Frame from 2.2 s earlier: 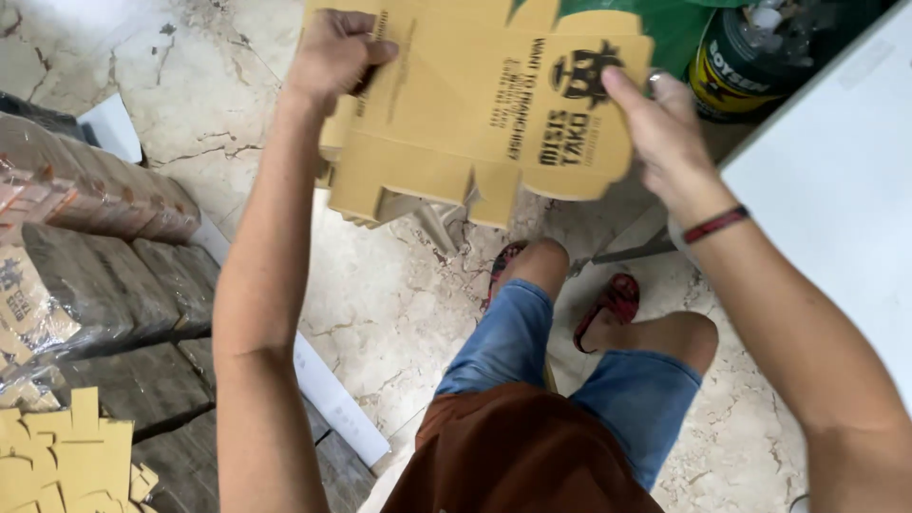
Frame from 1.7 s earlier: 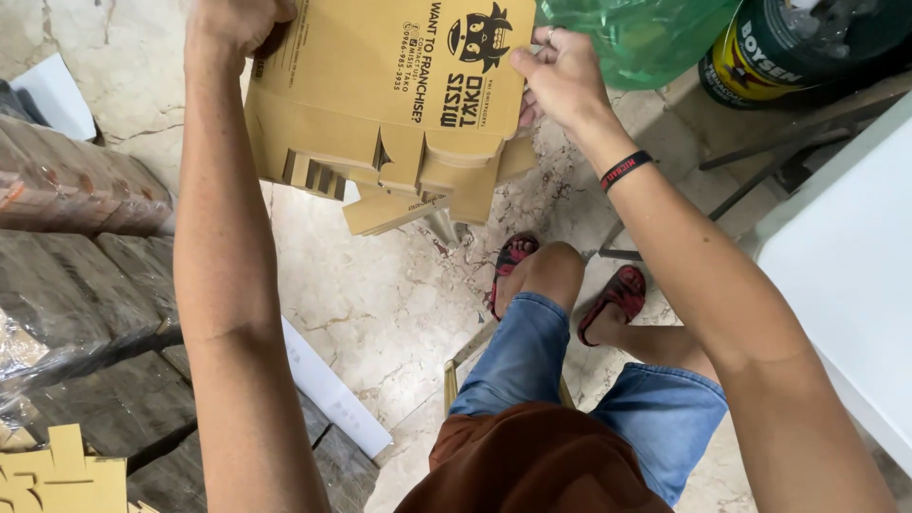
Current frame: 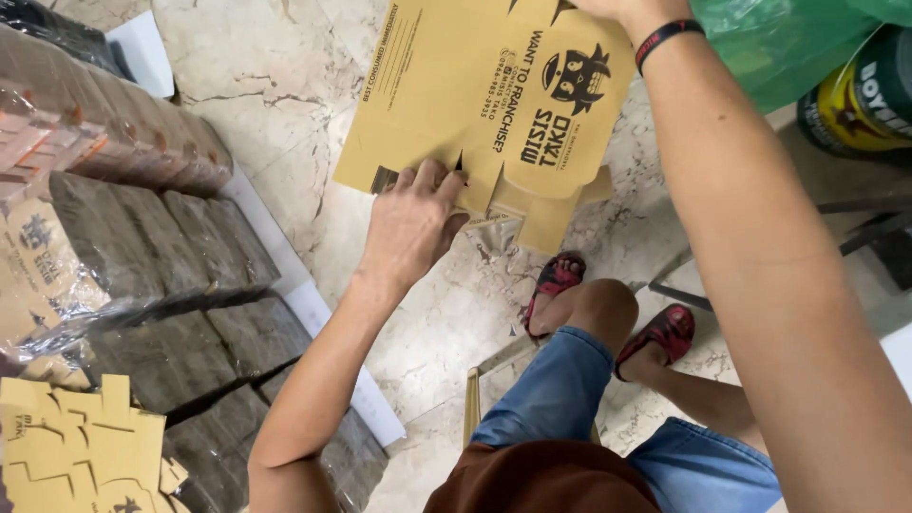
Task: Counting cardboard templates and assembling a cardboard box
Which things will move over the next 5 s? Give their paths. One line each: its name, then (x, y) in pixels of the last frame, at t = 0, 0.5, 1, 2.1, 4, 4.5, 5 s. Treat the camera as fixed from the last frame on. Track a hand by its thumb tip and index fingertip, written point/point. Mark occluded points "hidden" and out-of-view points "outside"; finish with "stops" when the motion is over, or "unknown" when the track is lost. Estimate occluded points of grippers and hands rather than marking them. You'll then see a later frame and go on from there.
left hand: (464, 221)/(458, 185) (461, 214)/(466, 174) (508, 257)/(492, 207) outside outside outside (868, 496)/(868, 485)

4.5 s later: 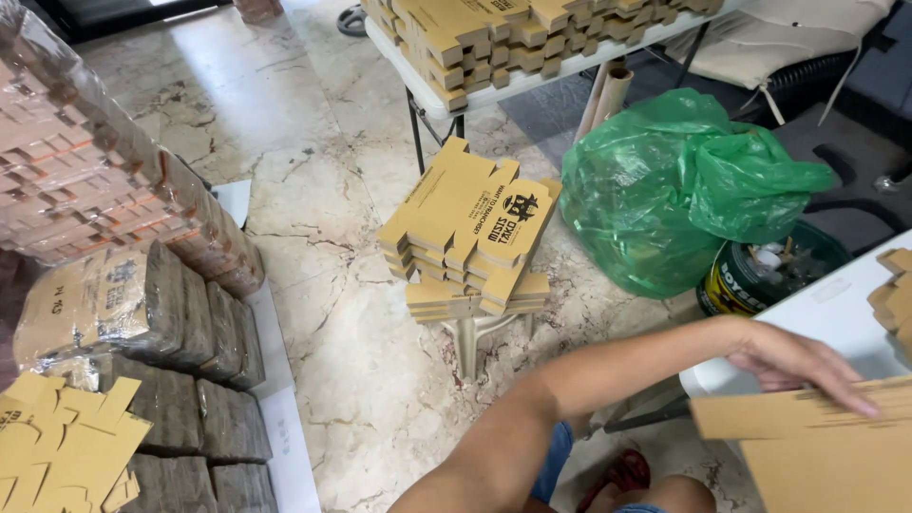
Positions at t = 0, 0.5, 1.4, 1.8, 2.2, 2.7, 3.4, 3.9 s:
bundle of brown cardboard templates: (826, 456) (741, 461) (578, 445) (546, 433) (538, 428) (590, 438) outside outside
stack of printed cardboard templates: hidden hidden hidden hidden hidden hidden (899, 357) outside
left hand: (862, 408)/(843, 418) (683, 419)/(689, 422) (513, 380)/(529, 364) (474, 373)/(484, 357) (476, 366)/(484, 356) (530, 414)/(547, 409) outside outside

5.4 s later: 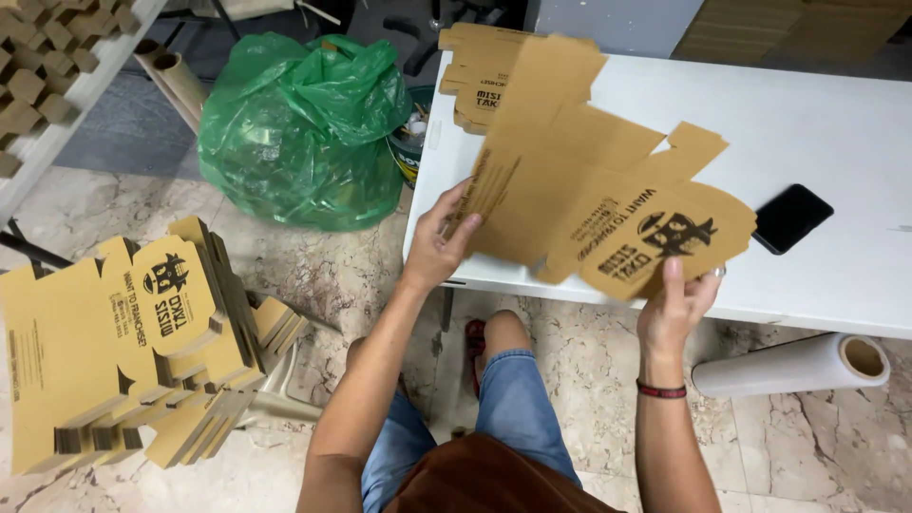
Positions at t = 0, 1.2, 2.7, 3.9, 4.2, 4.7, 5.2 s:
bundle of brown cardboard templates: (591, 185) (149, 286) (124, 312) (105, 307) stops
stack of printed cardboard templates: (484, 74) (484, 74) (484, 74) (484, 74) (514, 92) (503, 108) (503, 126)
left hand: (478, 218)/(474, 179) (35, 361)/outside (66, 432)/(44, 440) (457, 131)/(431, 103) (479, 41)/(462, 7) (520, 27)/(507, 32) (509, 46)/(488, 51)
right hand: (678, 243)/(696, 239) (241, 261)/(239, 225) (175, 254)/(169, 241) (558, 163)/(571, 154) (555, 109)/(565, 115) (560, 111)/(573, 115) (558, 123)/(577, 124)

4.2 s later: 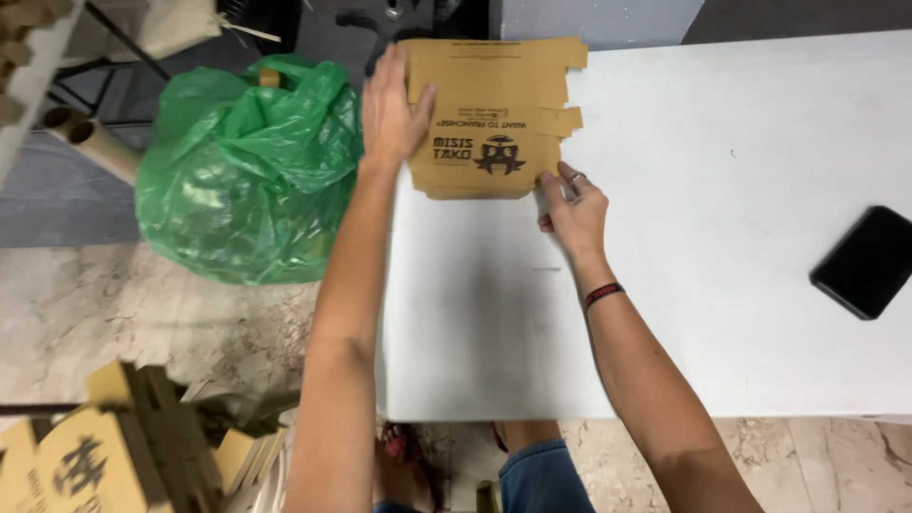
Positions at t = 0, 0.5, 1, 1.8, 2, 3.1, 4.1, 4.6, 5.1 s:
stack of printed cardboard templates: (492, 117) (481, 137) (484, 157) (530, 275) (533, 269) (561, 321) (563, 212) (607, 174) (613, 183)
left hand: (432, 84)/(402, 44) (486, 41)/(471, 46) (475, 74)/(450, 79) (553, 444)/(516, 384) (468, 390)/(464, 363) (532, 375)/(490, 330) (480, 326)/(465, 276) (508, 336)/(487, 296) (514, 343)/(481, 301)
right hand: (545, 173)/(560, 167) (553, 171)/(571, 165) (552, 181)/(576, 170) (585, 244)/(586, 203) (622, 244)/(648, 225) (642, 413)/(622, 394) (640, 342)/(649, 292) (680, 279)/(698, 289) (535, 216)/(539, 189)

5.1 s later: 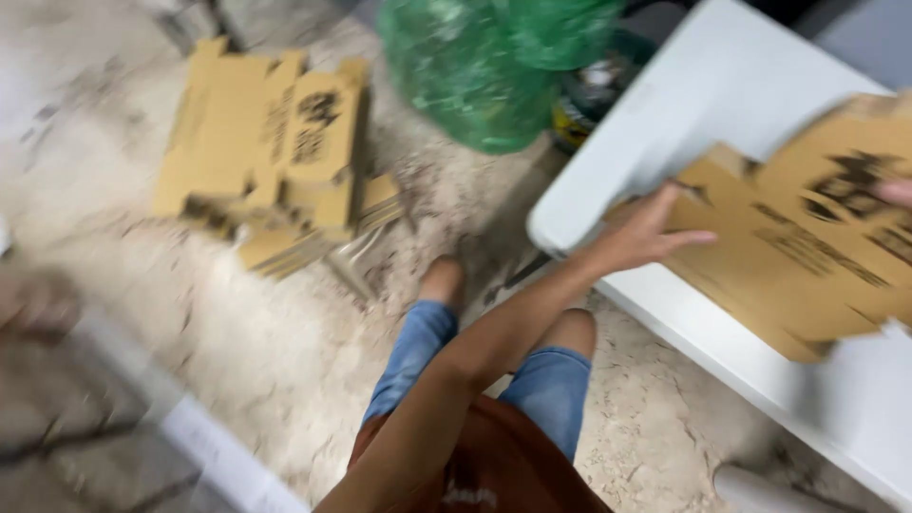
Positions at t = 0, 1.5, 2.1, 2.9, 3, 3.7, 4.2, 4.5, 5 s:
stack of printed cardboard templates: (791, 228) (688, 222) (689, 220) (667, 223) (584, 272) (418, 381) (429, 369) (426, 384) (415, 402)
left hand: (710, 237)/(691, 201) (641, 203)/(621, 180) (636, 204)/(622, 179) (565, 181)/(559, 164) (534, 261)/(531, 247) (359, 367)/(370, 353) (347, 358)/(346, 344) (363, 372)/(362, 343) (409, 313)/(387, 351)
right hand: (818, 154)/(833, 139) (766, 246)/(792, 269) (764, 249)/(799, 263) (778, 294)/(772, 277) (656, 323)/(682, 294) (500, 329)/(486, 325) (465, 325)/(506, 344) (445, 355)/(497, 369) (414, 380)/(461, 385)

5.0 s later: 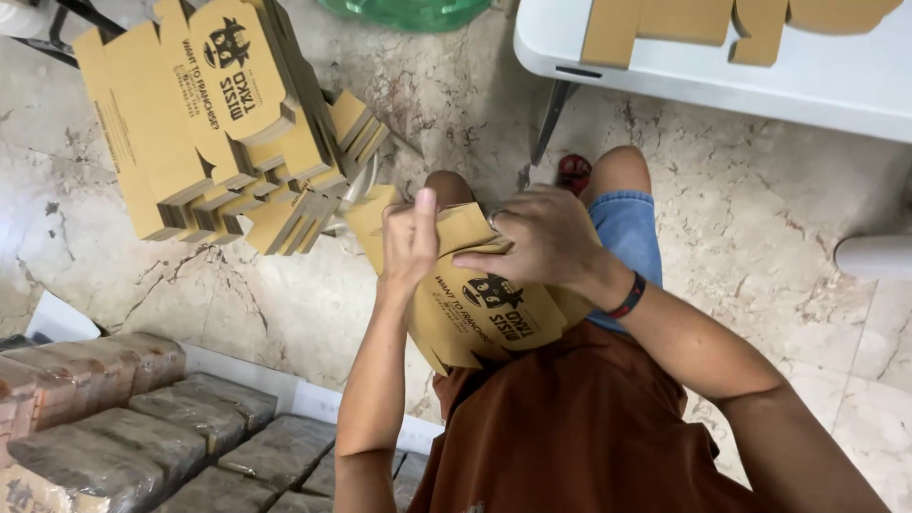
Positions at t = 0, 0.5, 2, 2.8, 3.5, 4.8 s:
stack of printed cardboard templates: (470, 285) (484, 300) (463, 308) (465, 307) (463, 303) (466, 297)
left hand: (424, 198)/(422, 250) (373, 225)/(386, 276) (321, 268)/(356, 306) (321, 268)/(354, 308) (328, 268)/(360, 306) (331, 264)/(365, 302)
right hand: (457, 261)/(510, 247) (559, 198)/(534, 213) (530, 321)/(501, 278) (528, 304)/(499, 275) (530, 317)/(491, 278) (523, 321)/(484, 274)

